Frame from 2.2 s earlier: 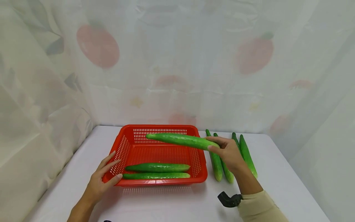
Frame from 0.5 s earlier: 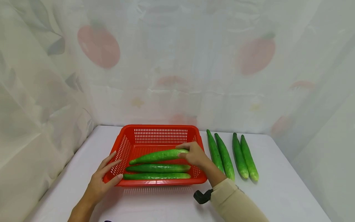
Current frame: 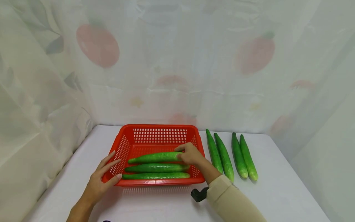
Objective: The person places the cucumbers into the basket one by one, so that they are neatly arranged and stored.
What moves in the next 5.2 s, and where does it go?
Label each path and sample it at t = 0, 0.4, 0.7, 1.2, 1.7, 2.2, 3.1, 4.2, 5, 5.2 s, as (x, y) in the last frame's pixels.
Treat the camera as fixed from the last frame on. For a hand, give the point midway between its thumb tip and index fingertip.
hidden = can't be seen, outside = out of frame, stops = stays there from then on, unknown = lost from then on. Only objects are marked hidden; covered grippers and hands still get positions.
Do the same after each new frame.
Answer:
right hand: (172, 155) (171, 156) (171, 156) (170, 153) (183, 150) (205, 146) (245, 143) (253, 157) (251, 167) (251, 168)

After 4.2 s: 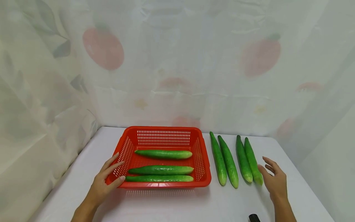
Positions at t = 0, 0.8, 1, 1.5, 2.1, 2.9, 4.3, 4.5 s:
green cucumber: (252, 161) (252, 161) (252, 161) (253, 160) (259, 160) (256, 152) (218, 141) (209, 141)
right hand: (258, 161) (256, 171) (256, 171) (259, 174) (269, 172) (268, 166) (238, 151) (229, 150)

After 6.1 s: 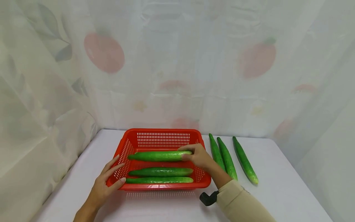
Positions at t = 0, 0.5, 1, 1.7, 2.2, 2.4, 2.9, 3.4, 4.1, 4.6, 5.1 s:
right hand: (175, 155) (174, 157) (173, 159) (178, 154) (194, 147) (203, 146) (228, 146) (251, 149) (256, 157) (254, 163) (251, 168)

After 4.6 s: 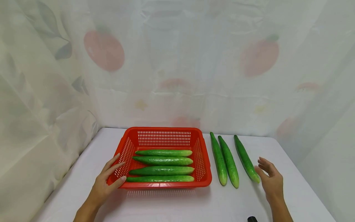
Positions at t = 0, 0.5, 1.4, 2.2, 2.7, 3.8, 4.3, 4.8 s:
green cucumber: (246, 160) (246, 160) (246, 159) (246, 156) (241, 151) (216, 131) (199, 125) (178, 127)
right hand: (255, 162) (252, 167) (251, 172) (259, 170) (256, 165) (239, 141) (221, 133) (200, 130)

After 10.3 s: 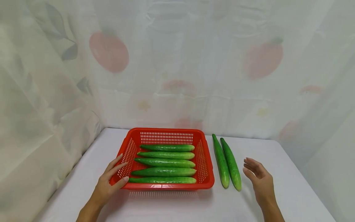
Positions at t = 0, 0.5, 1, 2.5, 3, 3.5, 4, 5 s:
green cucumber: (232, 163) (232, 163) (232, 163) (236, 162) (239, 156) (235, 151) (225, 149) (183, 149)
right hand: (242, 164) (239, 170) (234, 174) (249, 176) (255, 170) (254, 163) (247, 158) (207, 151)

